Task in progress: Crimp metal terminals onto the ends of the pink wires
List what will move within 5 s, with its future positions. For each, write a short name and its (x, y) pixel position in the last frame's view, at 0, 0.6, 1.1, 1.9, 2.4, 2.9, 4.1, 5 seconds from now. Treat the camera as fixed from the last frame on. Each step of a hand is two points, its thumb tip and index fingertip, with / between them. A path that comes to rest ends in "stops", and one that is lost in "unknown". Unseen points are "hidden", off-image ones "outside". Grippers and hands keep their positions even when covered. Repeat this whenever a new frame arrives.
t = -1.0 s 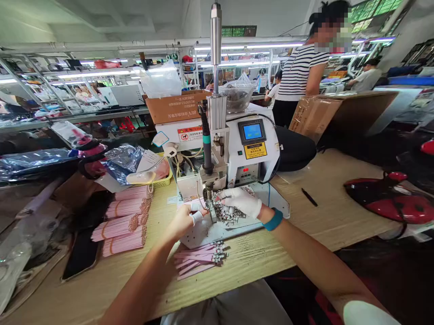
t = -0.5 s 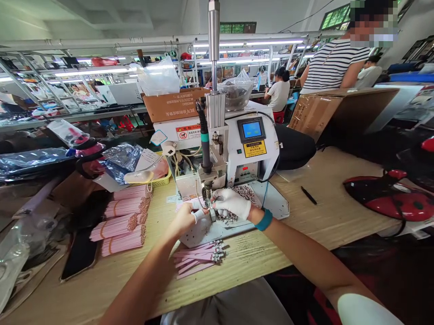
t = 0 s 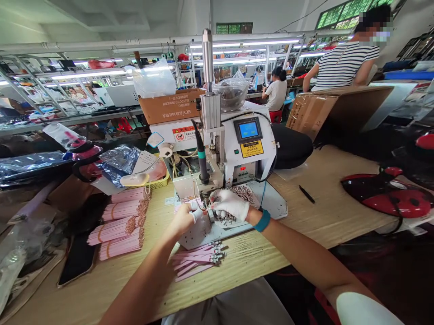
pink wire: (200, 209) (200, 209) (200, 248) hidden hidden hidden hidden hidden
pink wire: hidden hidden hidden (192, 209) (197, 212) (199, 211) (195, 225) hidden
small metal terminal: (210, 202) (210, 203) (217, 245) hidden hidden hidden hidden hidden
left hand: (208, 212)/(201, 219) (208, 212)/(203, 217) (199, 242)/(202, 246) (194, 217)/(197, 219) (201, 214)/(197, 218) (207, 213)/(199, 218) (201, 225)/(199, 227) (207, 213)/(198, 219)
right hand: (211, 207)/(212, 201) (211, 206)/(212, 201) (221, 203)/(219, 203) (216, 204)/(218, 202) (211, 208)/(212, 203) (211, 208)/(211, 203) (217, 210)/(214, 211) (211, 208)/(211, 203)

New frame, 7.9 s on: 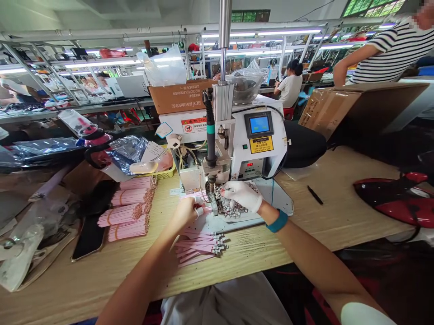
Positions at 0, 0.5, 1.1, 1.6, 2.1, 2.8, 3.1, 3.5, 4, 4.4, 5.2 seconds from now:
small metal terminal: hidden hidden hidden hidden hidden (224, 189) (223, 190) (219, 193) (218, 193) (215, 196) (215, 196)
right hand: (220, 193)/(222, 194) (215, 201)/(215, 196) (215, 201)/(215, 196) (216, 200)/(216, 195) (224, 189)/(223, 190) (224, 194)/(224, 194) (224, 196)/(223, 194) (220, 198)/(221, 195) (220, 198)/(220, 195) (216, 201)/(215, 196) (215, 202)/(217, 196)

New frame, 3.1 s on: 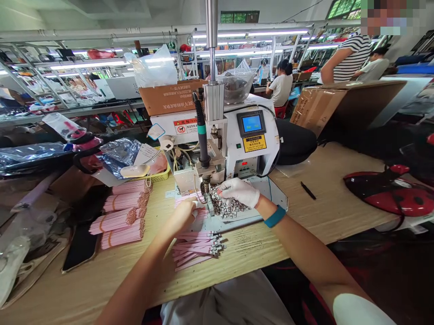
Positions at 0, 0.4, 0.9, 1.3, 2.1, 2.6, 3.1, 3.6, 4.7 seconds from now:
small metal terminal: (218, 190) (215, 193) (214, 193) (211, 196) (211, 196) (211, 196) hidden hidden hidden
left hand: (193, 212)/(199, 214) (198, 215)/(203, 213) (201, 213)/(200, 218) (206, 207)/(198, 212) (203, 208)/(197, 211) (204, 205)/(199, 211) (200, 214)/(195, 213) (197, 217)/(199, 220) (206, 206)/(198, 211)
right hand: (219, 196)/(219, 194) (216, 198)/(217, 195) (216, 199)/(216, 195) (212, 202)/(211, 196) (211, 202)/(213, 196) (212, 201)/(213, 195) (223, 190)/(223, 190) (217, 201)/(217, 200) (212, 198)/(212, 193)

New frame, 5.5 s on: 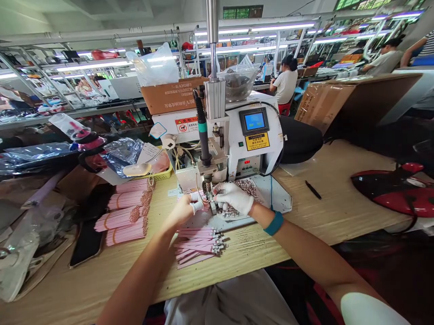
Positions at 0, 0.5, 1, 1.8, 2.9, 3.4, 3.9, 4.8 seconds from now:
pink wire: hidden hidden hidden (196, 196) (201, 204) stops
small metal terminal: hidden hidden hidden (221, 186) (214, 193) stops
right hand: (212, 199)/(215, 194) (212, 200)/(214, 194) (213, 200)/(214, 194) (223, 192)/(222, 190) (213, 197)/(217, 194) stops

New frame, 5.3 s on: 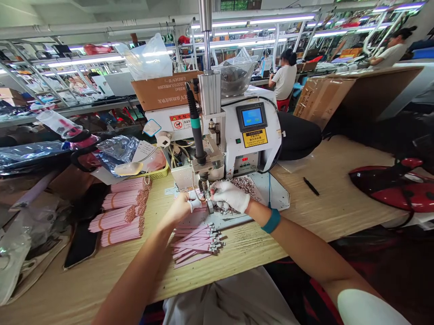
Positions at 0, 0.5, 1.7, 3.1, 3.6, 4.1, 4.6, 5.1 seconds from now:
pink wire: (199, 200) (199, 200) (195, 224) hidden hidden hidden hidden hidden
pink wire: hidden hidden hidden (197, 202) (199, 201) (199, 200) (197, 201) (197, 226)
small metal terminal: (210, 193) (209, 194) (211, 227) hidden hidden hidden hidden hidden
right hand: (211, 199)/(212, 193) (211, 199)/(212, 194) (221, 197)/(218, 198) (211, 199)/(211, 194) (209, 199)/(210, 194) (211, 198)/(211, 192) (214, 193)/(214, 189) (217, 198)/(214, 197)

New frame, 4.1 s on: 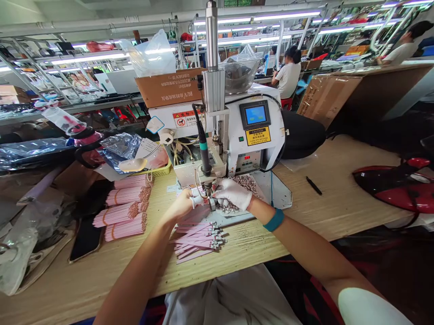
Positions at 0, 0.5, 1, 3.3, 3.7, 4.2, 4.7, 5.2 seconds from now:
pink wire: (201, 198) (199, 199) (199, 224) hidden hidden hidden hidden hidden
left hand: (203, 202)/(202, 206) (205, 202)/(198, 207) (200, 213)/(205, 215) (202, 204)/(200, 207) (201, 207)/(203, 207) (203, 201)/(201, 204) (208, 202)/(203, 205) (207, 201)/(204, 204)
right hand: (213, 195)/(213, 190) (216, 191)/(216, 187) (219, 196)/(216, 195) (216, 189)/(216, 187) (216, 191)/(213, 192) (220, 189)/(220, 189) (212, 196)/(212, 193) (212, 197)/(214, 193)

